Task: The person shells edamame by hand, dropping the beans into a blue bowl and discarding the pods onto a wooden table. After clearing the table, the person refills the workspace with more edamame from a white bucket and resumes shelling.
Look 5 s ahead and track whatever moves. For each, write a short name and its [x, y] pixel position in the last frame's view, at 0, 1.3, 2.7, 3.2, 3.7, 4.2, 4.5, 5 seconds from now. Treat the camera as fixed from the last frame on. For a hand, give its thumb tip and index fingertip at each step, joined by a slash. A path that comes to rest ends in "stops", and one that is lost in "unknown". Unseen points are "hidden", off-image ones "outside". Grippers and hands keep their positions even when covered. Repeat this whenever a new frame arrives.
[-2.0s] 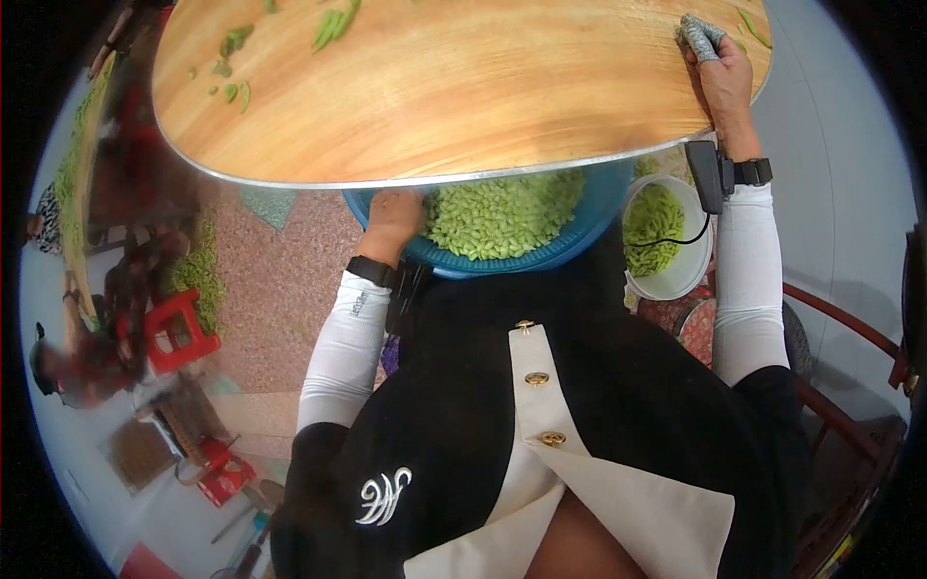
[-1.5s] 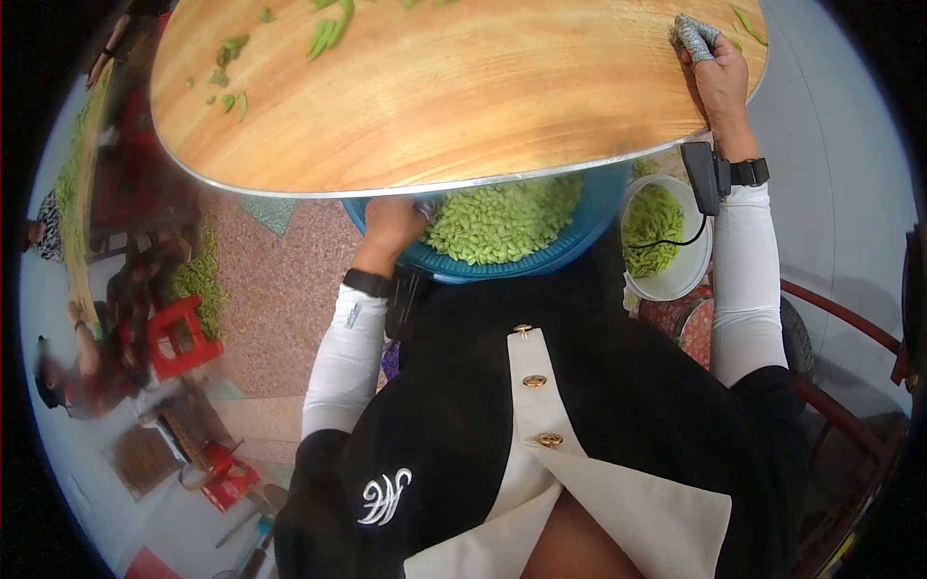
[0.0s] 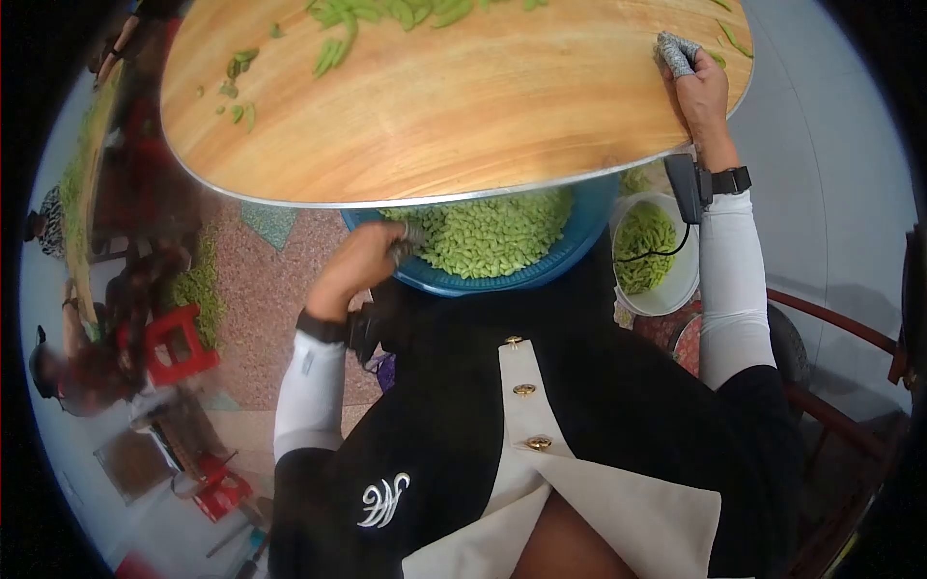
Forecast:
left hand: [400, 255]/[410, 240] [97, 376]/[143, 270] unknown

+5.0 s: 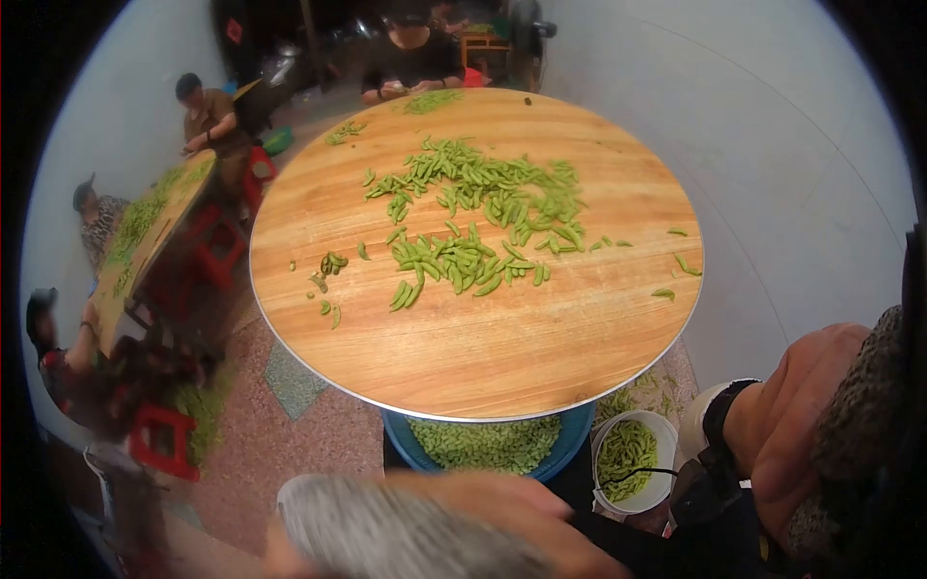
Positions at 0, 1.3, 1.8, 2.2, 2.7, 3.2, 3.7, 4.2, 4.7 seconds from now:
curved green edamame pod: [416, 291] hidden [477, 335] [505, 354] [499, 375] [485, 384] [506, 389] [513, 368] [512, 372]
left hand: [529, 538]/[539, 464] [413, 288]/[408, 282] [475, 340]/[476, 326] [503, 366]/[495, 337] [493, 387]/[500, 380] [483, 402]/[480, 390] [490, 410]/[489, 397] [497, 390]/[495, 373] [510, 390]/[498, 383]
right hand: [757, 287]/[754, 218] [556, 344]/[553, 332] [509, 353]/[501, 338] [519, 356]/[508, 353] [514, 368]/[504, 366] [515, 389]/[506, 389] [525, 387]/[519, 393] [531, 369]/[524, 376] [528, 368]/[521, 372]

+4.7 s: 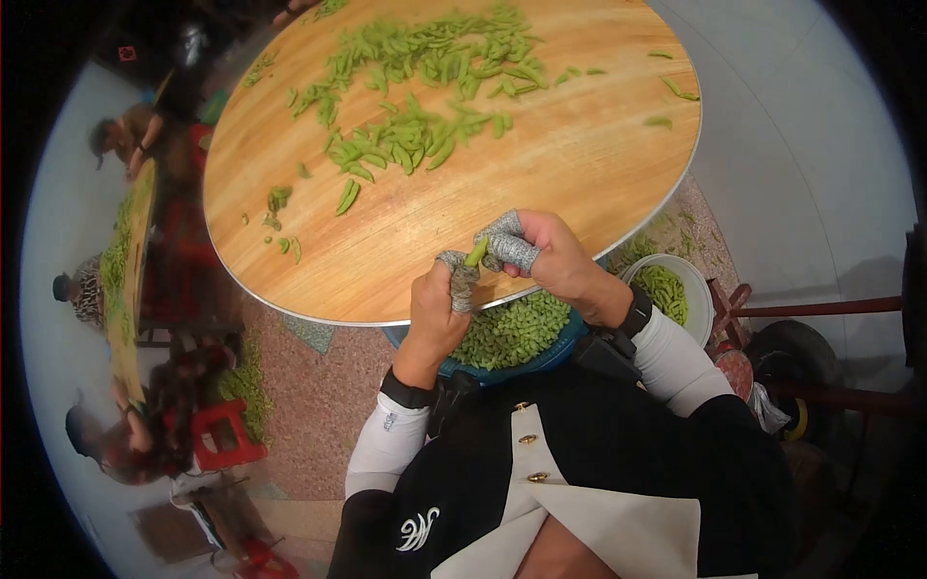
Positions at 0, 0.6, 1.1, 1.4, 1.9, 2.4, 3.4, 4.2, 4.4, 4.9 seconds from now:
curved green edamame pod: [477, 253] [475, 246] [437, 202] [448, 184] [457, 209] [453, 231] [452, 251] [607, 129] [616, 135] [616, 135]
green edamame pod: [349, 198] [349, 198] [349, 198] [349, 198] [349, 198] [349, 198] [349, 198] [359, 191] [361, 189] [434, 208]
left hand: [482, 275]/[468, 269] [472, 274]/[465, 257] [456, 212]/[455, 207] [446, 192]/[452, 198] [466, 216]/[472, 223] [456, 216]/[463, 219] [460, 224]/[467, 227] [365, 200]/[354, 186] [356, 195]/[349, 187] [397, 209]/[391, 198]
right hand: [493, 245]/[487, 251] [489, 241]/[479, 247] [458, 194]/[454, 200] [465, 192]/[461, 194] [477, 212]/[472, 212] [479, 223]/[474, 218] [480, 245]/[473, 231] [597, 161]/[599, 142] [594, 164]/[595, 144] [474, 222]/[453, 209]

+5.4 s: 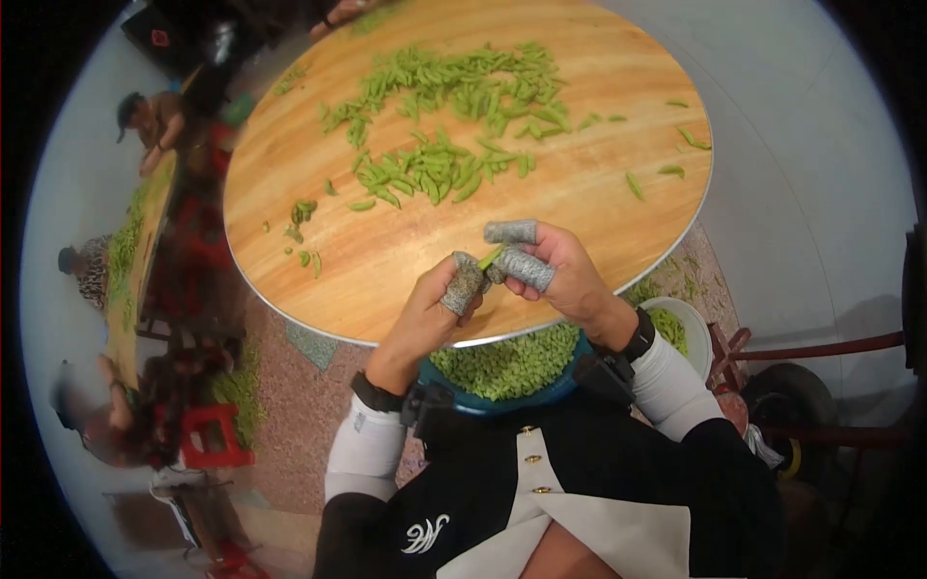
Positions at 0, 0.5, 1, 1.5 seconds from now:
green edamame pod: [490, 258] [448, 240] [470, 246] [465, 253]
left hand: [479, 278]/[484, 287] [449, 264]/[446, 258] [465, 280]/[458, 269] [468, 275]/[460, 274]
right hand: [507, 261]/[491, 242] [483, 244]/[471, 247] [486, 251]/[479, 258] [474, 260]/[472, 262]

